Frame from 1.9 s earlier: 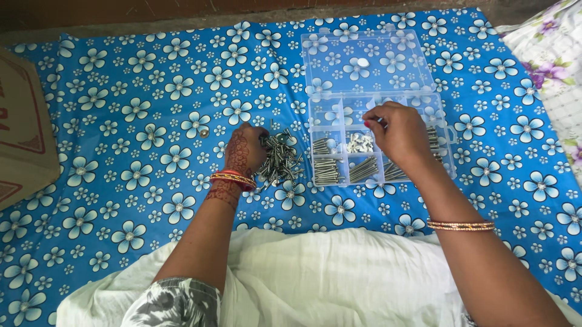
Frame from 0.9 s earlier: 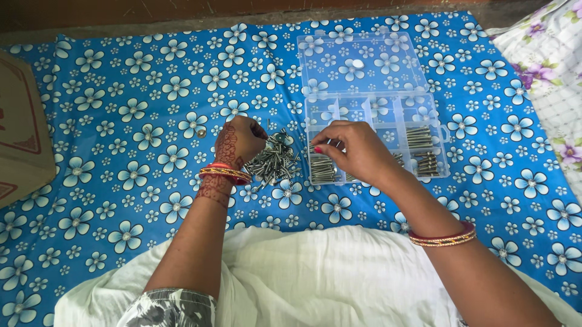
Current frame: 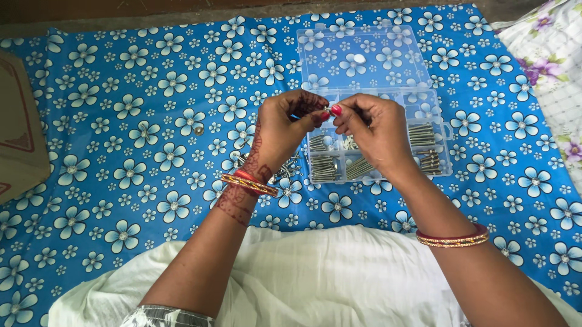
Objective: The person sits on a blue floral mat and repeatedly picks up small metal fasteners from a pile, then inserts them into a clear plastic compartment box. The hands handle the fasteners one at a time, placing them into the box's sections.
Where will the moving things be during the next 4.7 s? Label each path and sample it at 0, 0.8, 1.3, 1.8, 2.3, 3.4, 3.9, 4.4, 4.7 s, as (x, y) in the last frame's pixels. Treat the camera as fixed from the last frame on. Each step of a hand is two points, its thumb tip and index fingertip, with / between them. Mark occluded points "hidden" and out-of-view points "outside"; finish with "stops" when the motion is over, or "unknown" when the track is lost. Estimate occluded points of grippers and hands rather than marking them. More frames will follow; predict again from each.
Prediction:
small silver screw: (328, 110) (328, 114) (327, 113) (326, 114) (334, 107) (323, 112) (329, 109) (330, 111) (368, 98)
left hand: (325, 115)/(324, 109) (324, 112)/(325, 114) (324, 111)/(323, 118) (321, 114)/(317, 115) (249, 140)/(211, 124) (316, 120)/(318, 106) (325, 111)/(324, 108) (327, 114)/(327, 115) (321, 110)/(316, 104)
right hand: (337, 108)/(334, 110) (336, 114)/(334, 111) (336, 115)/(332, 115) (334, 117)/(331, 117) (345, 110)/(342, 108) (336, 113)/(330, 118) (338, 111)/(334, 111) (337, 115)/(333, 107) (373, 103)/(373, 98)

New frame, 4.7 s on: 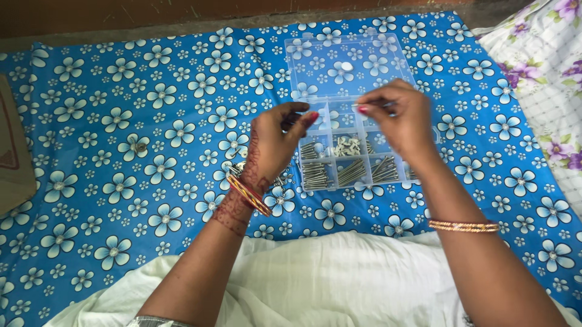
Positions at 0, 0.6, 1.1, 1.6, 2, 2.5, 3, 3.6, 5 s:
small silver screw: (358, 105) (374, 136) hidden hidden hidden hidden hidden hidden hidden
small silver screw: hidden hidden hidden hidden (260, 136) (320, 128) (325, 126) (331, 122) (330, 119)
left hand: (313, 118)/(308, 113) (269, 135)/(258, 131) (242, 146)/(240, 136) (255, 151)/(257, 147) (262, 142)/(259, 139) (316, 130)/(314, 121) (325, 129)/(326, 120) (320, 125)/(323, 121) (327, 125)/(326, 118)
right hand: (363, 110)/(363, 105) (378, 135)/(375, 132) (379, 135)/(374, 131) (351, 140)/(349, 135) (342, 144)/(339, 136) (332, 134)/(326, 125) (335, 124)/(330, 126) (339, 123)/(334, 119) (343, 120)/(339, 121)

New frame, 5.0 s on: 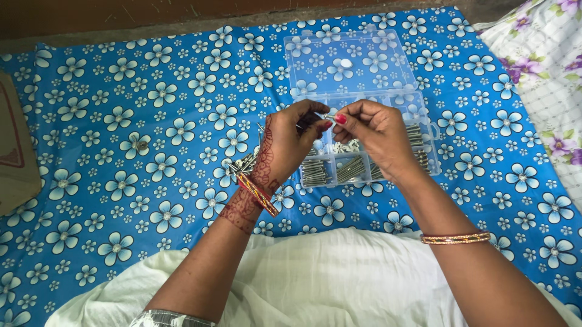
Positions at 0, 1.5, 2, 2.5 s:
small silver screw: (328, 117) (337, 124) (307, 143) (310, 144)
left hand: (325, 123)/(325, 116) (310, 120)/(312, 118) (278, 110)/(280, 111) (273, 110)/(274, 112)
right hand: (341, 118)/(337, 119) (342, 129)/(339, 123) (307, 149)/(309, 146) (314, 145)/(314, 139)

